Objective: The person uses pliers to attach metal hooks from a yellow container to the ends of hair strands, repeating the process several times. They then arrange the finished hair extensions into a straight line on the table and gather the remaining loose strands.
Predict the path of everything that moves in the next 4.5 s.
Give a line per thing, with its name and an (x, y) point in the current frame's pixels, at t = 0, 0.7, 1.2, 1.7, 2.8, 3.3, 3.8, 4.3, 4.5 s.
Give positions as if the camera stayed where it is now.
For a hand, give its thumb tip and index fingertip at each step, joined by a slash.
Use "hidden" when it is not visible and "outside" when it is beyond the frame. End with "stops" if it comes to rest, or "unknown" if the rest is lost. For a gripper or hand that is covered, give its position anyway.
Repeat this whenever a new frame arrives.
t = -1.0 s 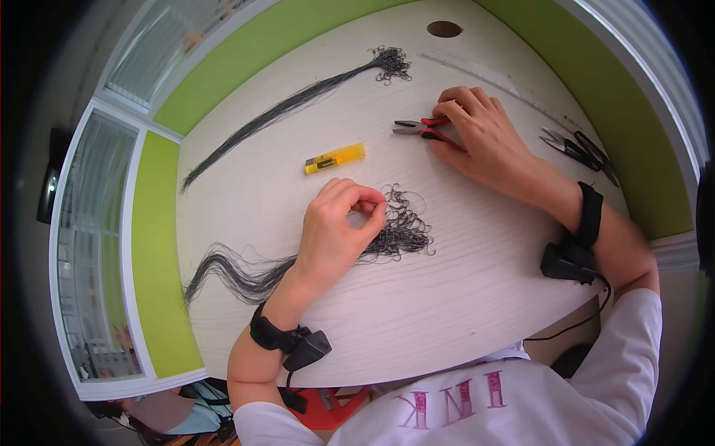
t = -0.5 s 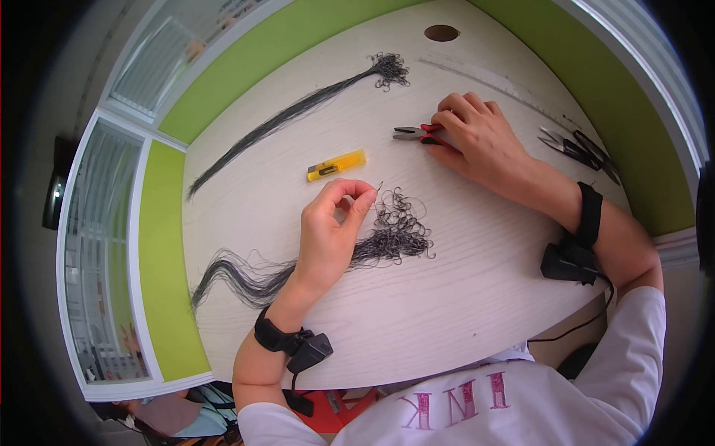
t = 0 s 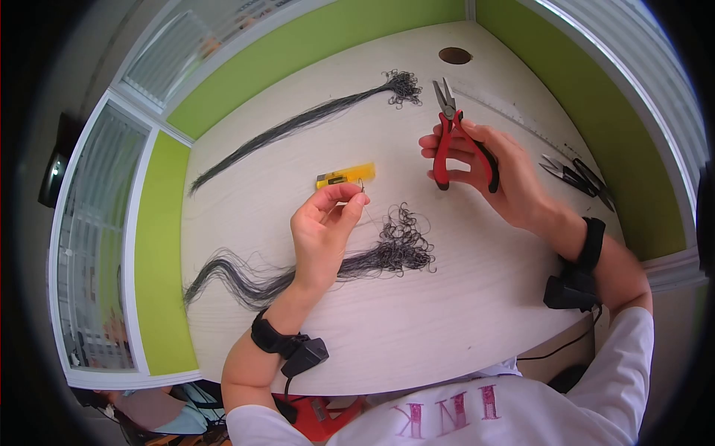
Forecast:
red-handled pliers: (454, 127) (431, 197) (428, 197) (426, 199) (429, 198) (430, 198) (444, 172) (435, 189) (433, 194)
metal hook with thin strand: (363, 190) (375, 201) (379, 206) (379, 208) (383, 205) (385, 205) (392, 177) (379, 231) (364, 214)
left hand: (360, 199)/(357, 187) (373, 212)/(369, 207) (377, 217)/(371, 215) (379, 219)/(372, 216) (381, 215)/(374, 210) (382, 218)/(377, 209) (365, 223)/(384, 239) outside (114, 281)/(201, 265)
right hand: (468, 118)/(439, 132) (436, 203)/(437, 180) (432, 201)/(436, 184) (431, 202)/(434, 186) (432, 201)/(438, 185) (434, 210)/(439, 188) (428, 187)/(451, 169) (426, 202)/(444, 184) (424, 207)/(441, 190)

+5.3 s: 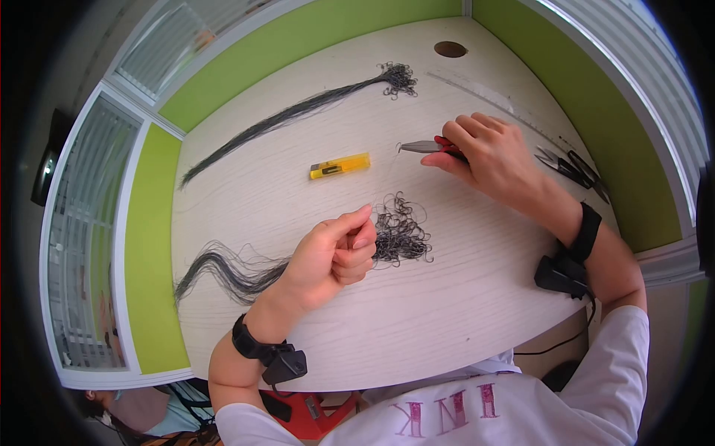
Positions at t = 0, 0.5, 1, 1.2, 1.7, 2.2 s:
red-handled pliers: (444, 147) (438, 143) (440, 141) (452, 135) (464, 125) (462, 127)
metal hook with thin strand: (392, 163) (392, 165) (392, 163) (384, 140) (323, 146) (327, 153)
left hand: (363, 203)/(350, 243) (373, 207)/(359, 248) (364, 202)/(365, 242) (303, 161)/(339, 167) (201, 182)/(200, 199) (214, 182)/(211, 180)
right hand: (427, 166)/(452, 144) (423, 154)/(452, 146) (422, 151)/(452, 144) (434, 145)/(462, 138) (449, 131)/(472, 124) (450, 136)/(474, 126)

